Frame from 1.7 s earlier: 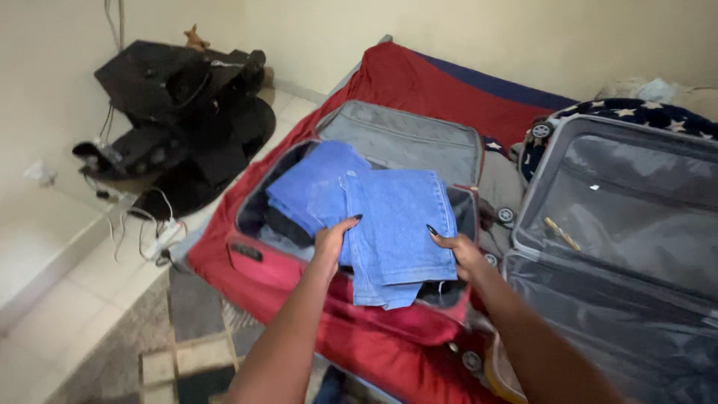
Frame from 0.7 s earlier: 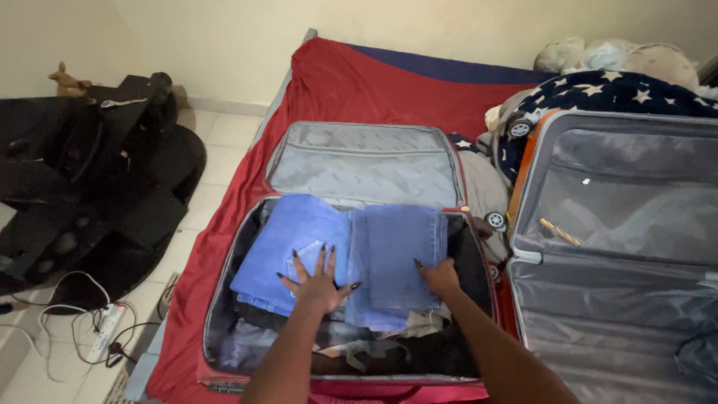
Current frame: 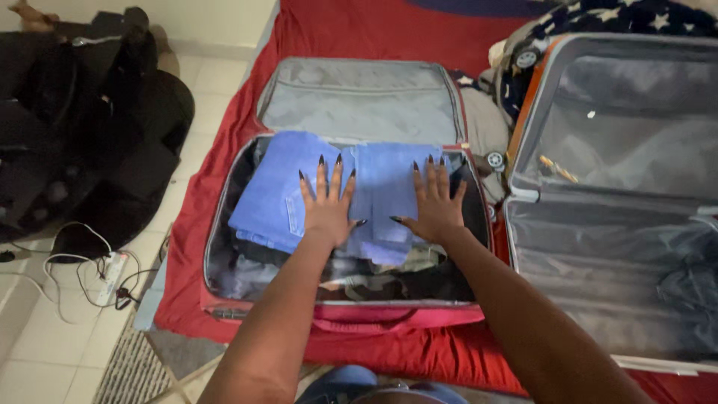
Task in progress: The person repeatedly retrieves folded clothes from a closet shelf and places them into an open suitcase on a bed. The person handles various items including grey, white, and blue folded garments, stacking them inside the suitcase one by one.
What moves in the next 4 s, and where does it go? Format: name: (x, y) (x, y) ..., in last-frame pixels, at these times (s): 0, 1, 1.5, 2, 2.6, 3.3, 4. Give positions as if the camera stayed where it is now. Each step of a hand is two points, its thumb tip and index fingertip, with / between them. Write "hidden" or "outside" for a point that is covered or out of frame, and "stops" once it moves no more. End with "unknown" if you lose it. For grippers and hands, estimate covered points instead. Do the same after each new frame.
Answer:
left hand: (360, 222)/(351, 173) (419, 235)/(417, 211) (604, 353)/(619, 325) outside outside outside unknown
right hand: (396, 220)/(417, 168) (505, 254)/(508, 244) outside outside unknown

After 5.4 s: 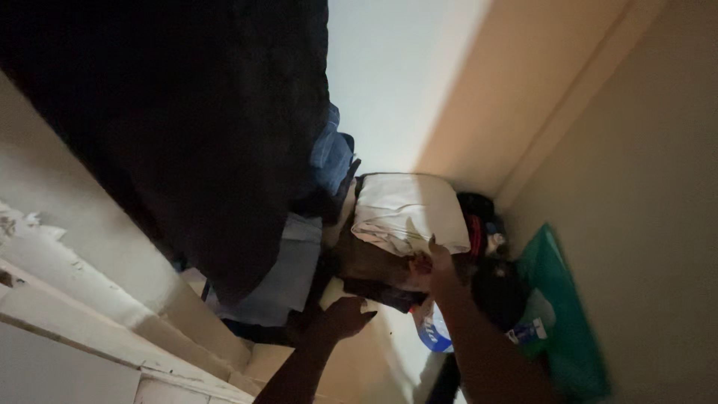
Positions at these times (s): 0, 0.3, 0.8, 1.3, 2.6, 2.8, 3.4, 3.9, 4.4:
folded white garment: (409, 212) (409, 212) (402, 202) (405, 208) (357, 244) (334, 261) outside outside hidden
left hand: (376, 315)/(364, 304) (380, 279)/(371, 269) (377, 266)/(369, 257) (375, 269)/(369, 260) (391, 262)/(405, 265) (391, 270)/(402, 271) outside/(452, 383) outside outside
right hand: (431, 236)/(423, 243) (418, 227)/(412, 236) (410, 220)/(406, 225) (420, 224)/(415, 224) (433, 306)/(434, 318) (472, 281)/(466, 264) outside outside unknown

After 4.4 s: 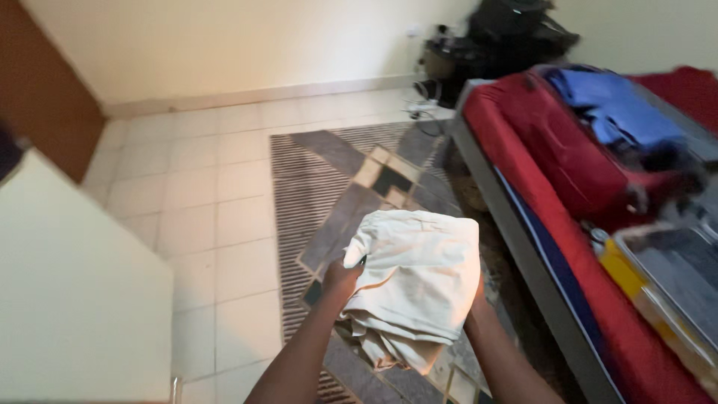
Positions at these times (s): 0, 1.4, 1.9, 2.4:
folded white garment: (413, 281) (520, 213) (571, 184) (611, 161)
left hand: (363, 268)/(356, 263) (490, 184)/(511, 170) (537, 158)/(561, 141) (587, 135)/(601, 120)
right hand: (462, 244)/(433, 244) (557, 222)/(598, 210) (605, 190)/(646, 182) (644, 171)/(685, 165)

